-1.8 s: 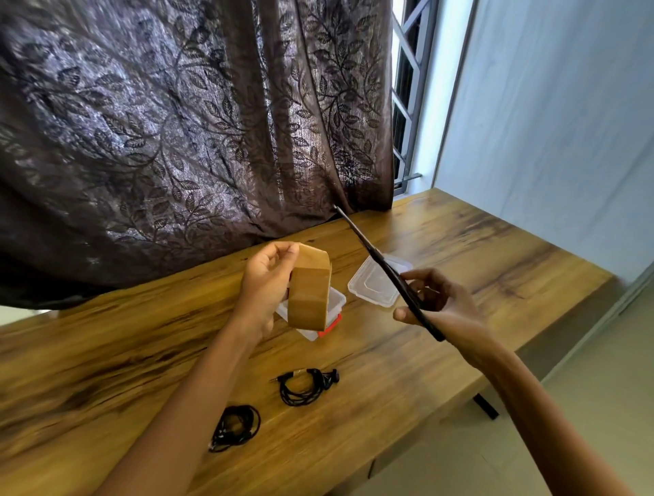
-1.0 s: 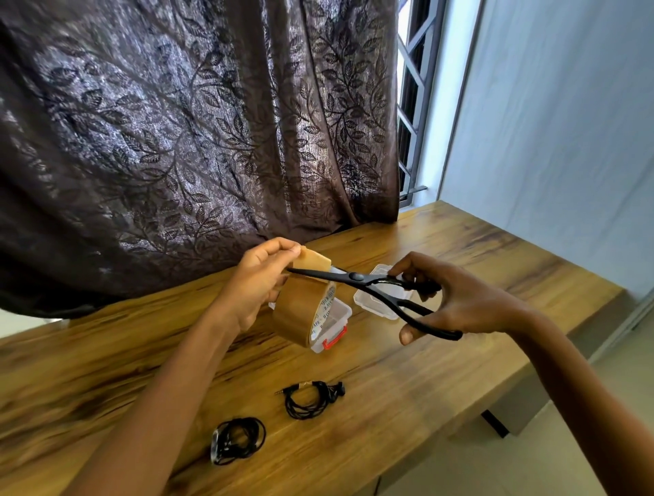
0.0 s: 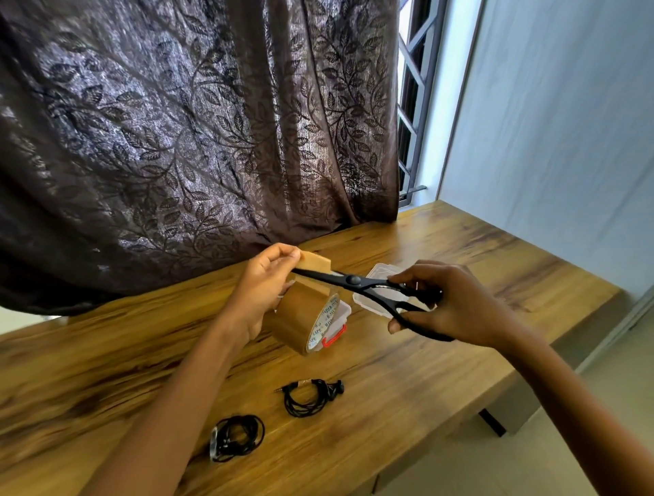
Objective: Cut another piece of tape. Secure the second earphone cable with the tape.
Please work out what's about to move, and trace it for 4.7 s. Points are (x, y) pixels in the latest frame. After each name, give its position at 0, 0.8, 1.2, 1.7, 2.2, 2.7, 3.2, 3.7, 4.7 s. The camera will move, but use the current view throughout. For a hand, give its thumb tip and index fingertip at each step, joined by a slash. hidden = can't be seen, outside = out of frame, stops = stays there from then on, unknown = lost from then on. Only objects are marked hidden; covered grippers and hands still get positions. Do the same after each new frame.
black scissors: (366, 286) (374, 307) (373, 308) (402, 332) (399, 351) (410, 357) stops
roll of brown tape: (305, 318) (321, 344) (317, 338) (302, 330) (321, 341) (347, 342) (368, 347) (367, 351) (330, 368)
piece of brown tape: hidden hidden (301, 277) (288, 278) (306, 288) (323, 288) (317, 304) (307, 314) (280, 372)
left hand: (300, 248)/(308, 257) (306, 270)/(317, 281) (286, 268)/(297, 278) (271, 271)/(282, 276) (289, 281)/(300, 289) (306, 284)/(317, 284) (300, 297)/(316, 298) (289, 307)/(303, 306) (217, 367)/(219, 370)
right hand: (392, 321)/(385, 285) (387, 355)/(386, 296) (390, 358)/(392, 297) (412, 354)/(418, 347) (412, 373)/(417, 362) (343, 348)/(345, 328) (363, 367)/(351, 342) (366, 373)/(352, 350) (288, 370)/(281, 375)

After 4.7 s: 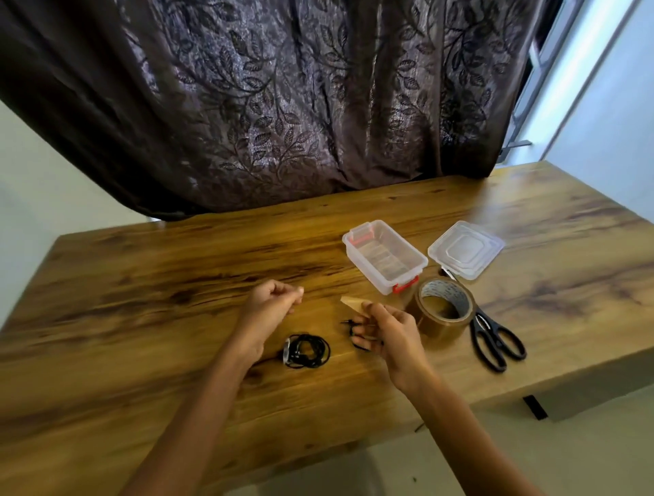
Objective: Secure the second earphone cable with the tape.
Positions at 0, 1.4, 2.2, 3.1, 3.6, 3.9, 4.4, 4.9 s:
piece of brown tape: (357, 305) (337, 323) (415, 220) (424, 213) (430, 210) (425, 190) (405, 200) (409, 203)
coiled black earphones with silver remote: (306, 351) (313, 336) (358, 268) (383, 259) (386, 245) (397, 235) (393, 241) (403, 233)
left hand: (301, 287)/(301, 291) (319, 329)/(326, 324) (357, 259)/(364, 248) (368, 239)/(370, 250) (376, 209)/(379, 231) (389, 195)/(394, 224) (397, 194)/(403, 222) (392, 188)/(395, 220)
right hand: (365, 304)/(357, 308) (345, 326)/(325, 332) (414, 228)/(374, 264) (428, 216)/(397, 252) (442, 210)/(411, 229) (430, 208)/(436, 202) (411, 216)/(410, 208) (440, 191)/(422, 192)

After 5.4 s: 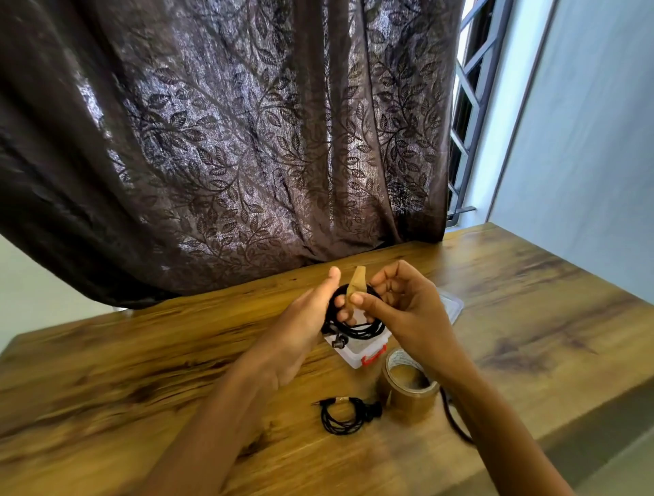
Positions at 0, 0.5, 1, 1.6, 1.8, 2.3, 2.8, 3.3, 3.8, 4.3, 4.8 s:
piece of brown tape: (357, 284) (361, 278) (362, 276) (360, 277) (363, 277) (365, 285) (383, 292) (392, 269) (392, 278) (379, 275) (380, 283)
coiled black earphones with silver remote: (355, 314) (362, 306) (361, 308) (361, 311) (362, 311) (367, 321) (384, 324) (375, 316) (371, 314) (380, 321) (375, 322)
left hand: (349, 268)/(352, 309) (365, 295)/(370, 302) (353, 285)/(362, 295) (349, 288)/(344, 290) (349, 287)/(345, 291) (354, 279)/(365, 310) (373, 291)/(378, 318) (359, 287)/(370, 313) (363, 276)/(367, 305) (365, 274)/(377, 303) (377, 295)/(370, 310)
right hand: (353, 299)/(369, 285) (359, 284)/(365, 275) (361, 284)/(369, 284) (363, 286)/(356, 282) (367, 287)/(359, 281) (367, 284)/(362, 289) (381, 276)/(382, 286) (400, 256)/(394, 264) (394, 274)/(375, 265) (374, 292)/(377, 265) (365, 291)/(385, 280)

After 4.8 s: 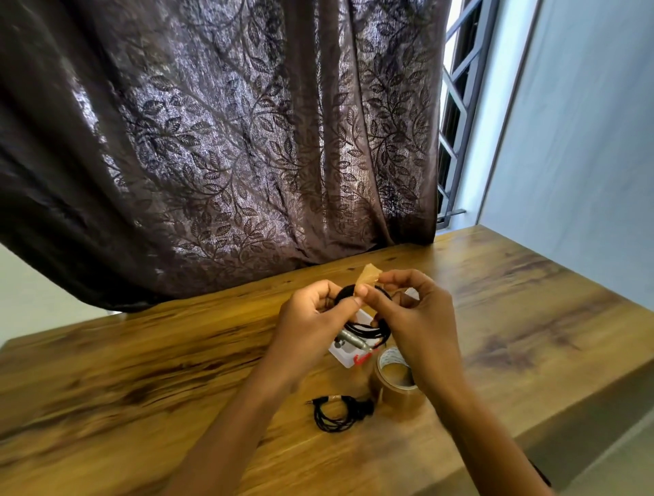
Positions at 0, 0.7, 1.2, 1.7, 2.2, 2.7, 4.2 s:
piece of brown tape: (367, 280) (366, 269) (366, 284) (369, 294) (363, 288) (367, 281) (361, 300)
coiled black earphones with silver remote: (363, 318) (369, 316) (365, 305) (369, 315) (362, 313) (363, 309) (356, 324)
left hand: (364, 292)/(358, 306) (360, 289)/(363, 308) (359, 280)/(366, 291) (359, 295)/(366, 302) (355, 286)/(363, 306) (360, 279)/(370, 296) (352, 296)/(362, 308)
right hand: (352, 288)/(372, 278) (364, 284)/(362, 276) (372, 279)/(361, 260) (370, 292)/(369, 310) (353, 312)/(367, 286) (371, 290)/(370, 286) (362, 303)/(353, 276)

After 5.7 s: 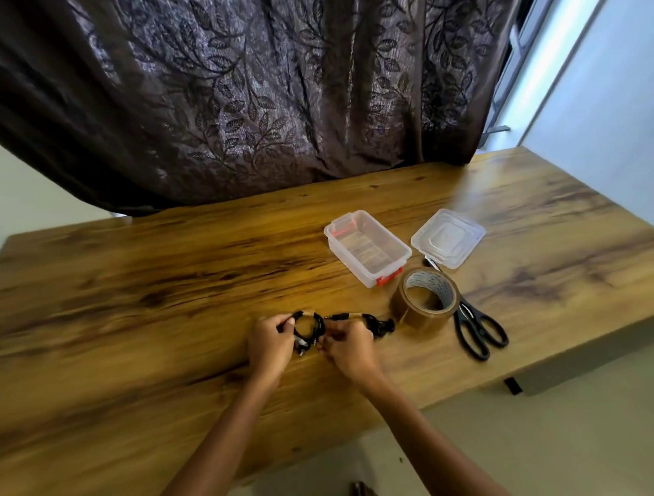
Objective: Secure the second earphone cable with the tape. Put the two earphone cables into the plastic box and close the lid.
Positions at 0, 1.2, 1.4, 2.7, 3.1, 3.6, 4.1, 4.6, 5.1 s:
piece of brown tape: (309, 313) (308, 312) (308, 311) (311, 317) (266, 282) (251, 300) (237, 317) (223, 333) (223, 333)
coiled black earphones with silver remote: (304, 330) (306, 331) (306, 331) (302, 333) (266, 298) (231, 341) stops
coiled black earphones with gold plug: (368, 324) (368, 324) (368, 324) (368, 324) (368, 324) (368, 324) (368, 324) (372, 327) (350, 323)
clear plastic box with red latches: (367, 248) (356, 242) (319, 242) (222, 330) (218, 330) (216, 329) (216, 328) (220, 328) (222, 329)
left hand: (288, 317)/(287, 311) (337, 248)/(337, 252) (297, 251)/(299, 253) (194, 342)/(201, 340) stops
right hand: (323, 338)/(318, 326) (400, 248)/(391, 242) (363, 253)/(356, 241) (296, 348)/(294, 333) (258, 316)/(263, 296) (228, 336)/(226, 323) (235, 345)/(221, 344) (320, 328)/(320, 310) (339, 342)/(331, 327)

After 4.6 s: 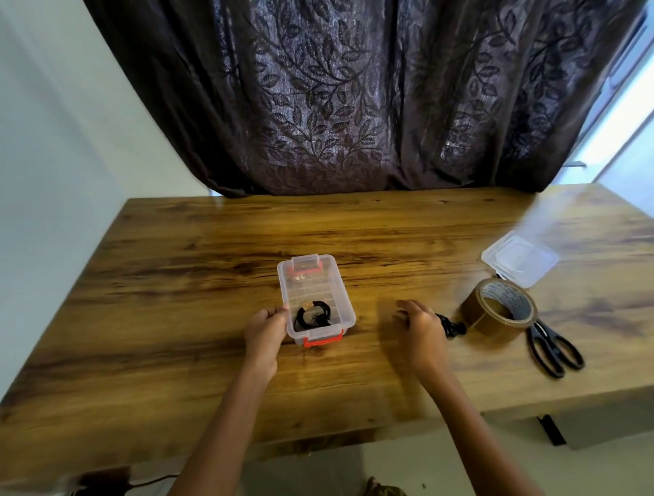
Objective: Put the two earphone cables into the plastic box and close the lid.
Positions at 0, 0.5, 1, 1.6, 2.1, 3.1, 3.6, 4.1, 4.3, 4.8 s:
coiled black earphones with gold plug: (446, 325) (423, 319) (322, 264) (307, 287) (308, 290) (317, 286) stops
clear plastic lid: (520, 258) (520, 258) (520, 258) (520, 258) (520, 258) (527, 253) (513, 237) (355, 242) (323, 276) (320, 289)
right hand: (399, 316)/(399, 301) (413, 333)/(407, 318) (326, 274)/(319, 263) (310, 304)/(304, 299) (323, 288)/(311, 281) (492, 268)/(499, 263) (503, 236)/(502, 236) (390, 247)/(394, 248) (363, 286)/(385, 278) (352, 311)/(361, 303)

